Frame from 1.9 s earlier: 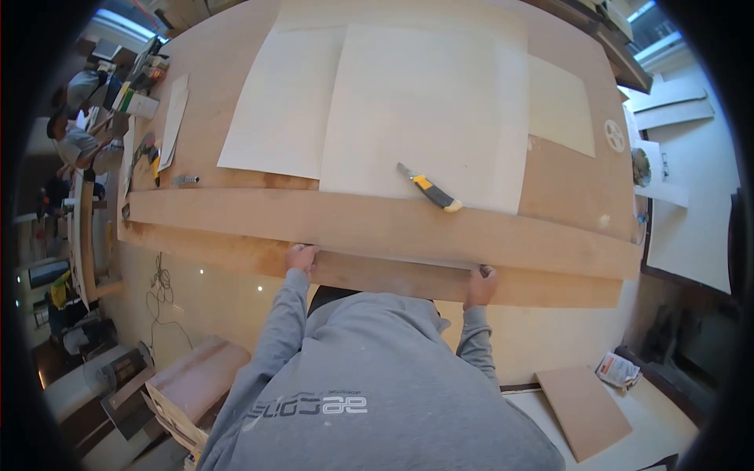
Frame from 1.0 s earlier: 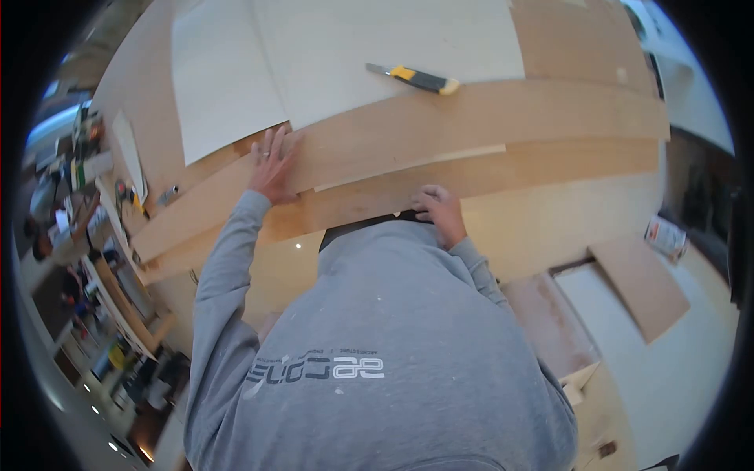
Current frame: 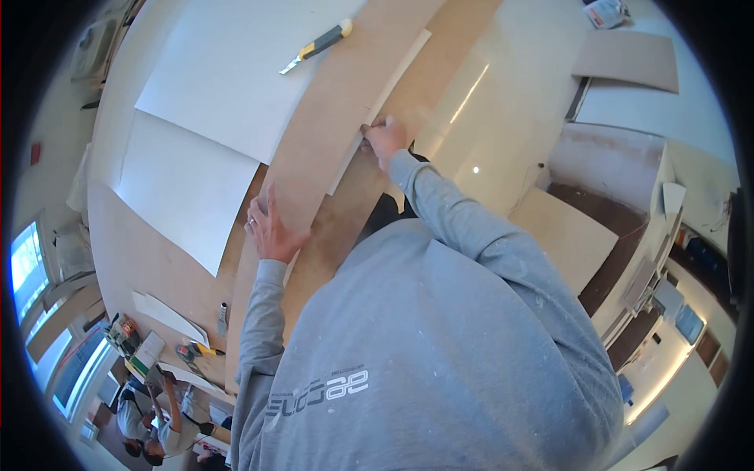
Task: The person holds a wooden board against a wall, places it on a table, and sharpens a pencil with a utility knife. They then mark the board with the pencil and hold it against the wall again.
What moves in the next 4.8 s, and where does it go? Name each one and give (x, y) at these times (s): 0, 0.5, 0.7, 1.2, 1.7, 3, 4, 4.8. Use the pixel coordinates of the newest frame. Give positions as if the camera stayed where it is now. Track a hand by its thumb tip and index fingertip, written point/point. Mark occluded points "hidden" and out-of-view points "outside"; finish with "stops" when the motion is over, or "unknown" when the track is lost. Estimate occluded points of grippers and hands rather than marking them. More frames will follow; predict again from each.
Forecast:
long wooden board: (324, 115) (330, 118) (330, 122) (341, 117) (343, 120) (332, 135) (348, 122) (346, 126)
large white laminate sheet: (242, 59) (268, 68) (266, 76) (271, 84) (276, 86) (262, 99) (270, 83) (271, 89)
left hand: (305, 232)/(269, 183) (307, 232)/(276, 185) (308, 232)/(277, 185) (315, 241)/(283, 195) (317, 244)/(286, 198) stops
right hand: (364, 130)/(373, 129) (387, 162)/(394, 159) (393, 170)/(400, 167) (397, 163)/(405, 162) (395, 167)/(402, 168) (399, 163)/(400, 166) (401, 162)/(404, 167) (399, 163)/(406, 170)

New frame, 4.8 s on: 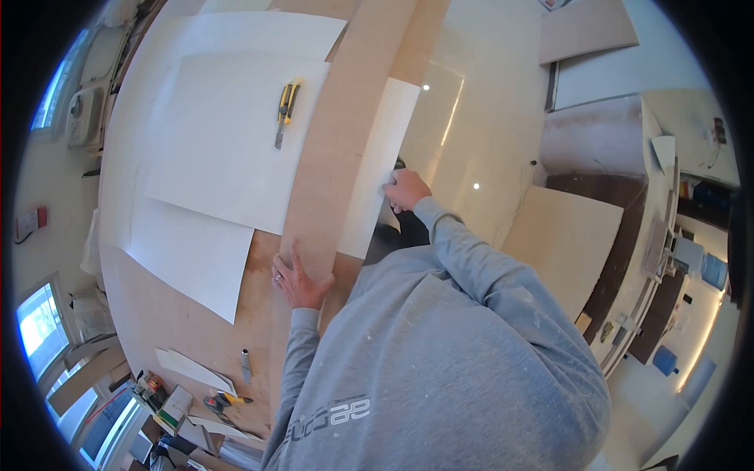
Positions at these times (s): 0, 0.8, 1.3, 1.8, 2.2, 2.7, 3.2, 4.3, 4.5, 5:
long wooden board: (330, 162) (330, 166) (339, 140) (336, 135) (339, 134) (334, 148) (351, 154) (347, 170) (347, 175) (344, 176)
large white laminate sheet: (257, 141) (275, 149) (275, 149) (275, 149) (372, 176) (288, 151) (295, 152) (287, 127) stops
left hand: (328, 278)/(291, 239) (409, 198)/(386, 168) (432, 153)/(401, 131) (422, 106)/(424, 111) (416, 97)/(418, 103) (418, 99)/(421, 104) (415, 97)/(417, 104) (350, 283)/(291, 263) (354, 277)/(327, 285) (366, 256)/(353, 264)
right hand: (386, 187)/(394, 193) (408, 77)/(369, 58) (402, 58)/(345, 52) (401, 57)/(342, 52) (402, 56)/(343, 51) (391, 55)/(343, 51) (410, 60)/(367, 57) (415, 63)/(354, 59) (414, 65)/(354, 60) (414, 69)/(353, 60)

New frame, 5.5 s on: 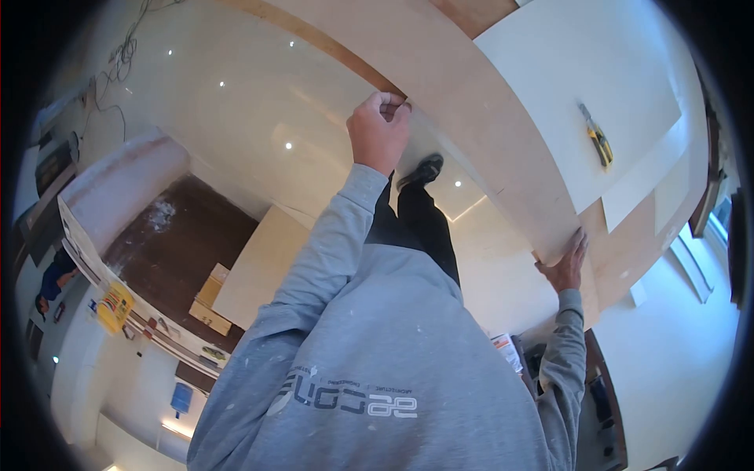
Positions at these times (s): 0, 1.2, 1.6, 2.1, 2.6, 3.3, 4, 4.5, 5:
long wooden board: (501, 141) (502, 136) (504, 141) (497, 150) (530, 188) (502, 159) (503, 164) (539, 201) (551, 216)
large white laminate sheet: (571, 118) (573, 114) (570, 112) (567, 145) (567, 145) (567, 145) (571, 135) (606, 136) (609, 141)
left hand: (409, 106)/(400, 106) (397, 115)/(397, 112) (400, 112)/(400, 111) (373, 94)/(409, 47) (381, 82)/(465, 51) (393, 89)/(478, 59) (390, 93)/(468, 56) (517, 228)/(573, 228) (524, 239)/(574, 236)
right hand: (541, 263)/(583, 227) (540, 264)/(582, 227) (539, 263)/(582, 227) (541, 262)/(582, 229) (546, 265)/(584, 244) (530, 264)/(524, 254) stops

